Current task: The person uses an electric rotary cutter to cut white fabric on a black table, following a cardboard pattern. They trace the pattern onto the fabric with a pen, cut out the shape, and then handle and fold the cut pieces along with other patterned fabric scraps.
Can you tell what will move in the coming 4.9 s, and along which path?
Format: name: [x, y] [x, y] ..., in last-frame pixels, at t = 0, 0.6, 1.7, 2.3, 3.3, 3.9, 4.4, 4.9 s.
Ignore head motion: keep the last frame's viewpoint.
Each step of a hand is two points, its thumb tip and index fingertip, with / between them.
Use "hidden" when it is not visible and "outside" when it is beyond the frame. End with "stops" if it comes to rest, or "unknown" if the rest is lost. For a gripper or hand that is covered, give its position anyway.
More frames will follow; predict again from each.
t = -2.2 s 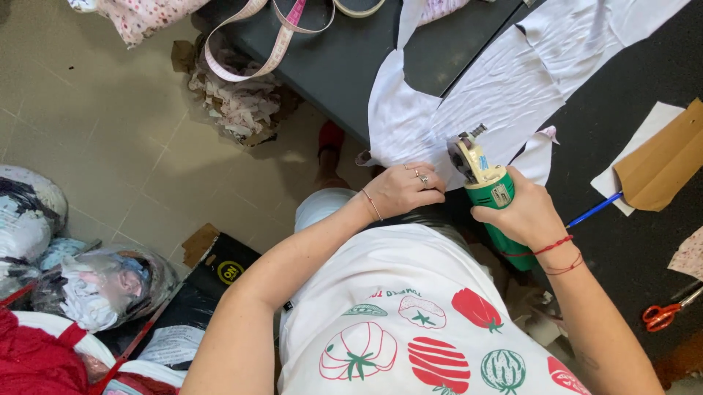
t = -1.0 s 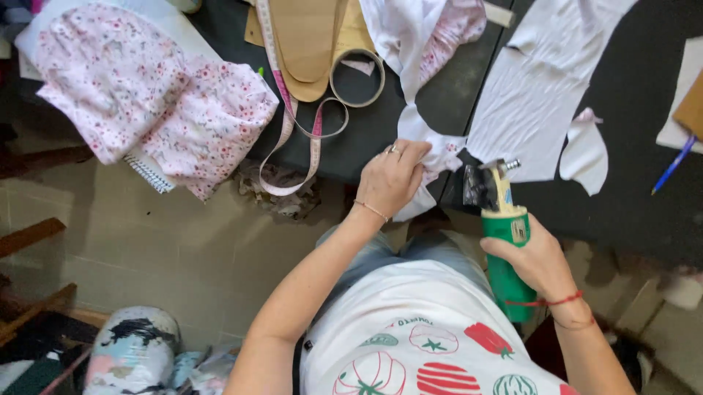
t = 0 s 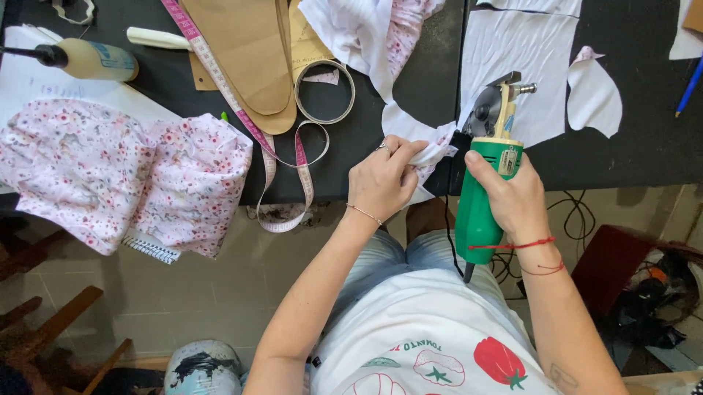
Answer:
green electric rotary cutter: [490, 173] [515, 116] [640, 193] outside outside hidden hidden hidden
white and floral fabric offcuts: [401, 115] [400, 112] [420, 106] outside [481, 262] [259, 249] hidden hidden
left hand: [409, 167]/[425, 146] [404, 166]/[422, 147] [414, 162]/[424, 156] outside [489, 252]/[464, 237] [273, 250]/[252, 255] [316, 243]/[308, 230] [327, 287]/[321, 275]
right hand: [459, 153]/[488, 162] [493, 94]/[498, 101] [598, 195]/[633, 181] outside [500, 241]/[485, 241] [412, 242]/[400, 229] outside [414, 29]/[404, 44]

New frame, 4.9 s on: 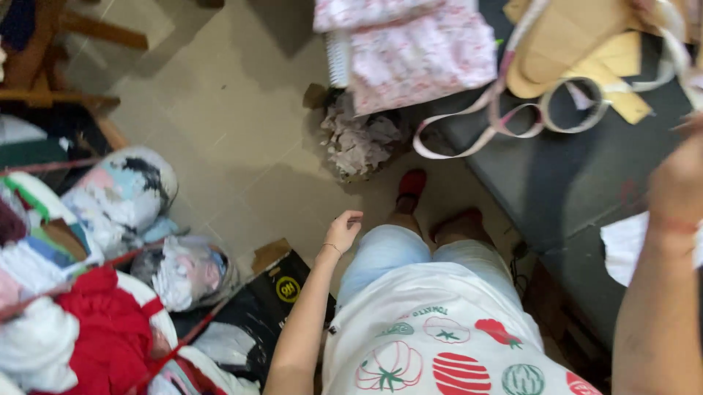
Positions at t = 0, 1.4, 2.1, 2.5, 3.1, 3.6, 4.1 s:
clear plastic bag of scraps: [360, 140] [342, 122] [321, 111] [316, 108] [315, 108] [315, 101] [325, 91]
left hand: [358, 225]/[361, 214] [325, 150]/[316, 150] [303, 157]/[307, 158] [286, 135]/[291, 139] [294, 162]/[304, 167] [282, 119]/[286, 133] [275, 105]/[284, 109]
right hand: outside/[678, 140] [348, 150]/[338, 126] [338, 125]/[336, 119] [369, 129]/[385, 117] [400, 104]/[400, 102] [388, 93]/[393, 95] [409, 73]/[412, 82]

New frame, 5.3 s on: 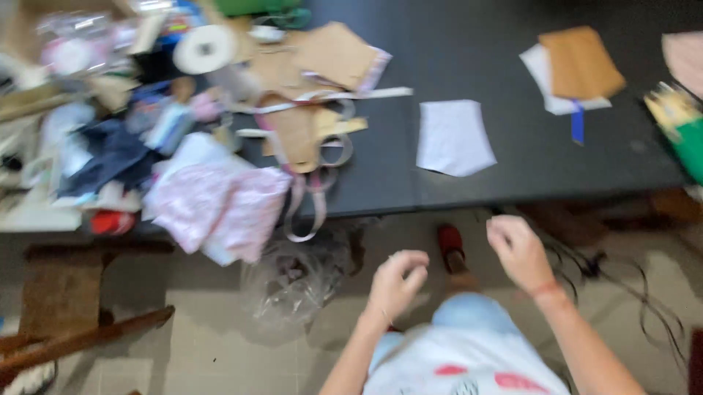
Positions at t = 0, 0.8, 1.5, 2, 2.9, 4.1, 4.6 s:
small floral fabric piece with white back: [454, 137] [454, 137] [454, 137] [428, 167] [423, 178] [414, 134] [469, 159]
plain white fabric piece: [544, 82] [554, 150] [504, 100] [428, 146] hidden hidden hidden
brown cardboard pattern: [580, 64] [554, 146] [558, 136] stops
small pink floral fabric piece: [684, 60] [684, 60] [684, 60] [684, 60] [684, 60] [474, 147] [451, 127]
left hand: [422, 270]/[425, 259] [517, 145]/[506, 135] [462, 121]/[456, 112] [391, 188]/[397, 184] [399, 170]/[388, 161] [412, 151]/[383, 111] [430, 180]/[451, 167]
right hand: [491, 232]/[490, 225] [553, 174]/[581, 168] [481, 143]/[478, 125] [449, 195]/[438, 189] [562, 171]/[551, 174] [490, 177]/[492, 168] [471, 160]/[473, 138]

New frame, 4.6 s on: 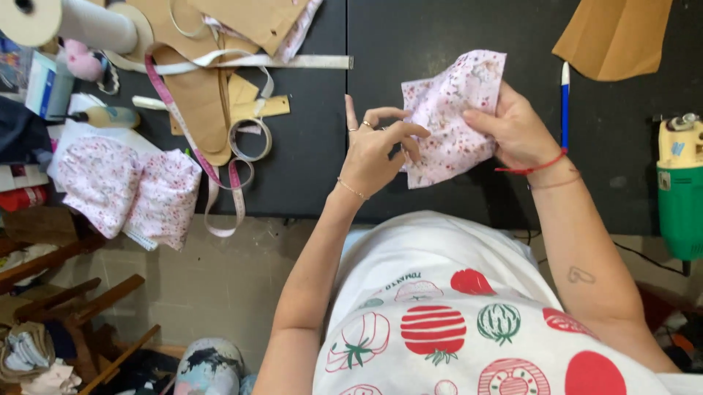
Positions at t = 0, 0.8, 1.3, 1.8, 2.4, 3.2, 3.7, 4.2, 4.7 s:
small floral fabric piece with white back: [456, 118] [451, 135] [446, 114] [445, 121] [402, 118] [486, 135] [549, 161] [572, 134] [464, 98]
small pink floral fabric piece: [415, 99] [415, 99] [415, 99] [413, 145] [342, 151] [429, 153] [531, 170] [561, 139] [451, 99]
stack of large floral fabric pieces: [165, 197] [165, 197] [165, 197] [165, 197] [158, 201] [201, 112] [425, 109] [419, 103] [407, 133]
left hand: [403, 151]/[427, 138] [425, 148]/[436, 129] [418, 162]/[428, 158] [320, 181]/[323, 178] [157, 207]/[150, 199] [147, 127]/[150, 111] [400, 120]/[394, 109] [428, 128]/[418, 121] [459, 203]/[468, 196]
right hand: [462, 113]/[468, 74] [476, 152]/[474, 116] [490, 143]/[478, 154] [450, 127]/[461, 122] [396, 120]/[401, 95] [491, 128]/[508, 114] [560, 154]/[578, 140] [593, 126]/[615, 116] [487, 107]/[500, 73]

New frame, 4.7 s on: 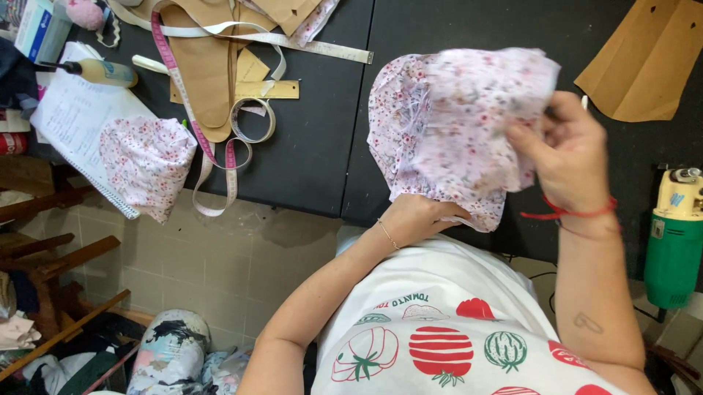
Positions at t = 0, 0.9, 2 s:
small floral fabric piece with white back: [481, 118] [446, 123] hidden
stack of large floral fabric pieces: [417, 143] [419, 116] [345, 128]
left hand: [457, 221]/[467, 216] [465, 157]/[465, 118] [219, 187]/[232, 193]
right hand: [505, 133]/[525, 101] [456, 169]/[466, 134] [280, 26]/[257, 7]

